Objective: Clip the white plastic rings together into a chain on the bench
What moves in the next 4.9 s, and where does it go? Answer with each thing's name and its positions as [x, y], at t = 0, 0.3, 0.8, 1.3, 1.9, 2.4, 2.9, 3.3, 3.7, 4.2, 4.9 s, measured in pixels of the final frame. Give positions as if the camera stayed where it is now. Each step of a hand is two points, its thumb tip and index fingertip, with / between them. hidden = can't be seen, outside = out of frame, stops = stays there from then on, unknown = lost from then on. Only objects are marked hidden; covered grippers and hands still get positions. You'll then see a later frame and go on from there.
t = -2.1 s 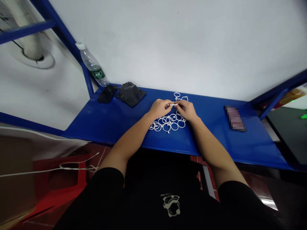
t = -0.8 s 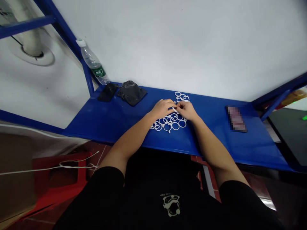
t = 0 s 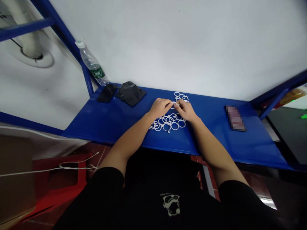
white plastic ring: [174, 105] [173, 105] [176, 107] [184, 100] hidden hidden hidden hidden hidden hidden hidden
white plastic ring: hidden hidden hidden [160, 106] [165, 104] [174, 104] [174, 104] [174, 105] [172, 106] [178, 101] hidden
white plastic ring: hidden hidden hidden hidden hidden hidden hidden hidden hidden [163, 111] [167, 105]
left hand: [172, 103]/[171, 107] [172, 103]/[169, 109] [175, 108]/[171, 111] [161, 106]/[163, 104] [165, 103]/[169, 103] [170, 104]/[173, 102] [171, 106]/[175, 103] [171, 105]/[176, 103] [169, 105]/[174, 106] [165, 103]/[171, 98] [166, 103]/[168, 103]
right hand: [173, 105]/[175, 107] [175, 105]/[174, 107] [179, 106]/[176, 109] [184, 102]/[180, 96] [173, 107]/[171, 102] [174, 104]/[173, 104] [176, 103]/[174, 105] [174, 104]/[173, 106] [171, 107]/[172, 110] [178, 101]/[177, 102] [174, 106]/[172, 101]

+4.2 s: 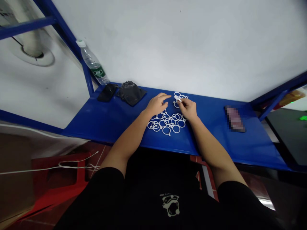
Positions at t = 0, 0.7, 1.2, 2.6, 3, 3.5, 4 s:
white plastic ring: [163, 111] [167, 105] [173, 104] [180, 100] hidden hidden hidden
white plastic ring: hidden hidden hidden [166, 117] [166, 116] [171, 107] [171, 108]
left hand: [165, 103]/[171, 98] [166, 103]/[168, 103] [170, 106]/[172, 105] [167, 108]/[171, 104] [166, 112]/[167, 112] [168, 107]/[170, 104] [168, 108]/[171, 108]
right hand: [178, 101]/[177, 102] [174, 106]/[172, 101] [172, 105]/[172, 108] [180, 100]/[178, 97] [177, 103]/[175, 99] [172, 108]/[171, 107] [171, 108]/[170, 109]

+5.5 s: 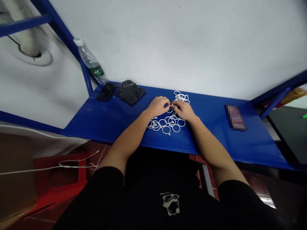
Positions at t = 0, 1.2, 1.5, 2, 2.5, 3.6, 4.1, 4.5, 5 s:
white plastic ring: [170, 109] [173, 107] [170, 100] [166, 100] stops
white plastic ring: hidden hidden [175, 116] [175, 114] [173, 105] hidden hidden hidden hidden
white plastic ring: hidden hidden hidden hidden [177, 116] [176, 115] [173, 111] [172, 107] [171, 107]
right hand: [172, 106]/[170, 106] [176, 108]/[173, 109] [178, 107]/[173, 104] [177, 111]/[175, 112] [175, 104]/[174, 104] [175, 111]/[171, 111] [175, 109]/[173, 109] [175, 106]/[173, 107] [172, 108]/[170, 109]

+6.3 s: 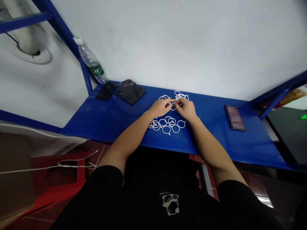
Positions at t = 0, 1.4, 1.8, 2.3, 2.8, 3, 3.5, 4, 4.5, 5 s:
white plastic ring: [168, 119] [172, 110] [174, 106] stops
left hand: [170, 105]/[175, 102] [167, 100]/[171, 97] [171, 107]/[175, 106] [172, 104]/[172, 105] [171, 104]/[174, 102] [170, 105]/[172, 104] [170, 105]/[172, 106] stops

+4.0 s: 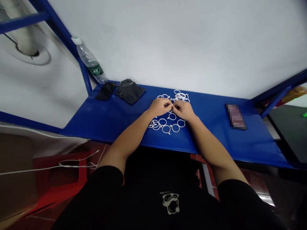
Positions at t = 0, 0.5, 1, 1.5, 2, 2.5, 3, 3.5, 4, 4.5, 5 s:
white plastic ring: [172, 105] [172, 106] [173, 105] [171, 105] [171, 104] [171, 105] [171, 102] [178, 100] hidden hidden hidden
white plastic ring: [172, 116] [172, 116] [172, 116] [172, 116] [172, 116] [172, 116] [172, 116] [172, 116] [169, 106] [171, 102] [172, 103]
left hand: [170, 105]/[170, 107] [170, 106]/[171, 107] [170, 105]/[172, 107] [168, 106]/[170, 106] [168, 105]/[170, 105] [169, 104]/[171, 103] [170, 104]/[174, 101] [172, 113]/[171, 110] [167, 105]/[169, 104] [168, 98]/[170, 101] [169, 104]/[170, 106]
right hand: [172, 107]/[173, 109] [172, 107]/[173, 109] [173, 107]/[173, 109] [170, 107]/[170, 109] [170, 106]/[170, 107] [171, 105]/[170, 105] [173, 102]/[172, 103] [177, 100]/[175, 96] [174, 103]/[171, 102] stops

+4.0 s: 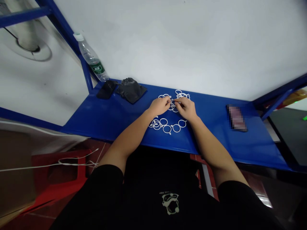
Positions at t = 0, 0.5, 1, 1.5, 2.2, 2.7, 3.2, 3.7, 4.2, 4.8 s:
white plastic ring: hidden hidden hidden [154, 114] [163, 107] [173, 104] [173, 106] [174, 106] [174, 103] hidden
white plastic ring: [182, 123] [182, 123] [182, 123] [182, 123] [182, 123] [182, 123] [182, 123] [182, 123] [182, 123] [181, 112]
left hand: [168, 104]/[170, 104] [170, 98]/[172, 101] [171, 104]/[171, 106] [166, 101]/[171, 97] [161, 105]/[161, 105] [170, 104]/[170, 105] [171, 106]/[169, 109] [172, 108]/[169, 111] [168, 103]/[170, 99] [172, 104]/[172, 105]
right hand: [175, 103]/[172, 102] [173, 103]/[173, 103] [174, 103]/[174, 103] [173, 104]/[174, 104] [170, 106]/[170, 105] [173, 104]/[170, 102] [176, 107]/[170, 105] [177, 107]/[172, 108] [182, 112]/[180, 112] [182, 111]/[181, 111]

